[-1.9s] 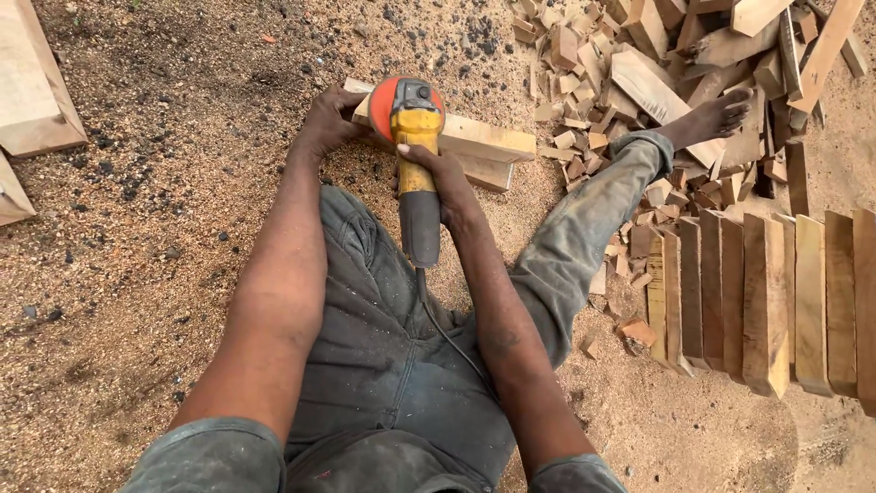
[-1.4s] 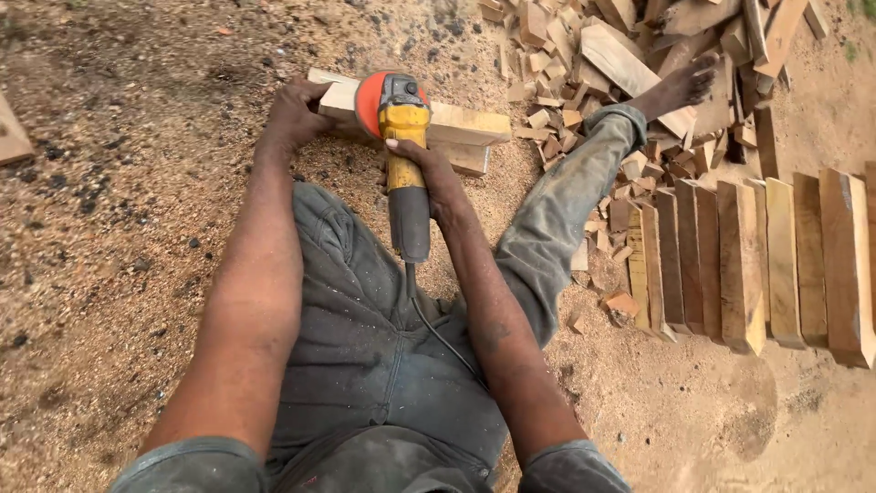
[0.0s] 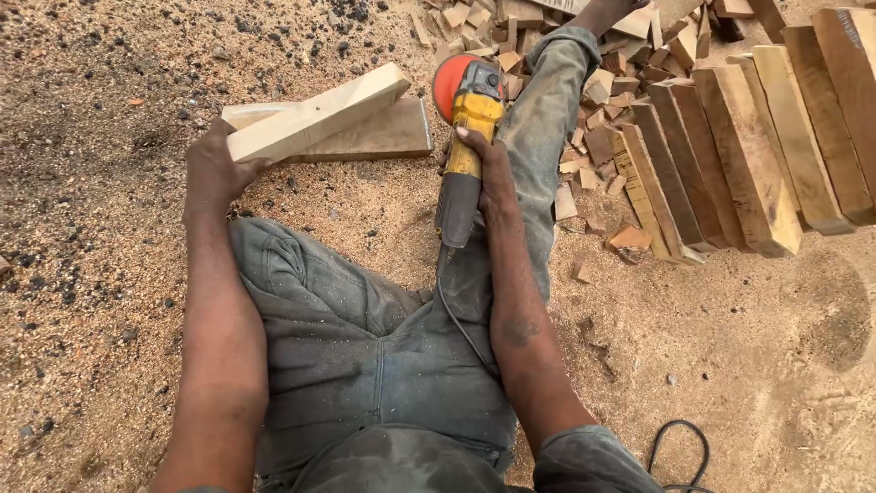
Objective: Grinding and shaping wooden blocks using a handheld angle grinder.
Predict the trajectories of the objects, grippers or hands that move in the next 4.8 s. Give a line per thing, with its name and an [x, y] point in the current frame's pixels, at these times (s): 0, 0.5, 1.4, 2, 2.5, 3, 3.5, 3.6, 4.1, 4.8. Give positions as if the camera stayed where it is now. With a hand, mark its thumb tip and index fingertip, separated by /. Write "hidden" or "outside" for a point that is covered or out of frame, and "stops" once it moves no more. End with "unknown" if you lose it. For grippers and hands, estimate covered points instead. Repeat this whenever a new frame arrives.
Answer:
yellow angle grinder with orange disc: [467, 145] [450, 157] [377, 173] [443, 155] [383, 181] [448, 169] [388, 167] [386, 162] [428, 154] [440, 148]
pale wooden block with pointed end: [318, 115] [339, 132] [333, 147] [352, 142] [333, 142] [355, 139] [335, 137] [334, 137] [338, 129] [318, 127]
left hand: [268, 162]/[237, 135] [286, 171]/[264, 126] [295, 186]/[280, 133] [298, 187]/[277, 129] [298, 184]/[275, 126] [293, 185]/[267, 129] [288, 182]/[264, 124] [287, 183]/[263, 124] [299, 185]/[259, 133] [307, 167]/[296, 96]
right hand: [462, 132]/[454, 136] [443, 144]/[438, 145] [363, 161]/[363, 167] [433, 135]/[430, 140] [367, 175]/[369, 177] [439, 153]/[434, 163] [374, 158]/[375, 162] [371, 152]/[373, 157] [417, 135]/[414, 140] [430, 134]/[426, 135]

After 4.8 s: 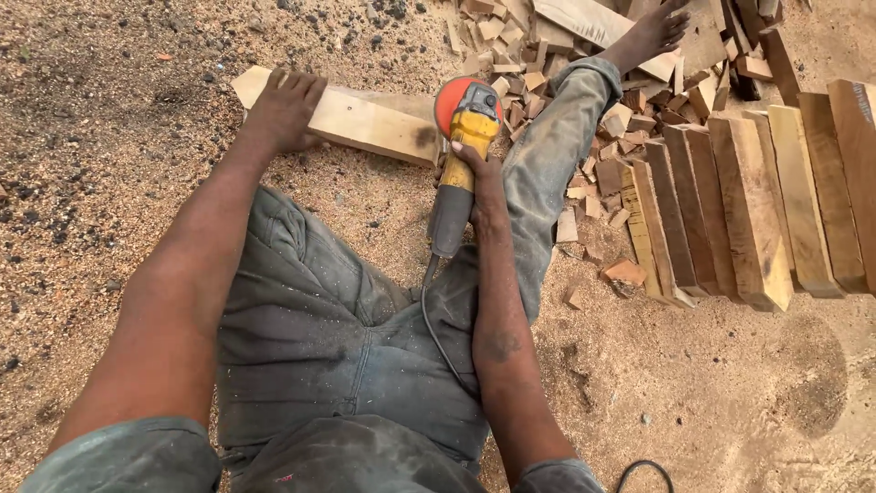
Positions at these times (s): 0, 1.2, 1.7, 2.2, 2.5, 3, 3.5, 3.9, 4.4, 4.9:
yellow angle grinder with orange disc: [463, 162] [404, 142] [420, 148] [443, 156] [395, 145] [435, 140] [433, 158] [450, 157] [463, 172] [404, 161]
pale wooden block with pointed end: [342, 118] [347, 111] [349, 109] [353, 112] [342, 106] [350, 105] [348, 96] [347, 81] [61, 45] hidden
left hand: [325, 154]/[327, 83] [312, 147]/[286, 84] [309, 146]/[284, 82] [309, 145]/[284, 81] [309, 142]/[285, 77] [309, 142]/[283, 76] [295, 140]/[282, 74] [294, 138]/[291, 96] [21, 85]/[11, 83] [452, 56]/[464, 36]
right hand: [457, 146]/[451, 146] [392, 127]/[390, 133] [410, 135]/[407, 140] [436, 136]/[430, 143] [385, 133]/[384, 139] [430, 118]/[423, 126] [427, 139]/[422, 144] [445, 141]/[438, 141] [465, 154]/[458, 151] [396, 150]/[393, 144]

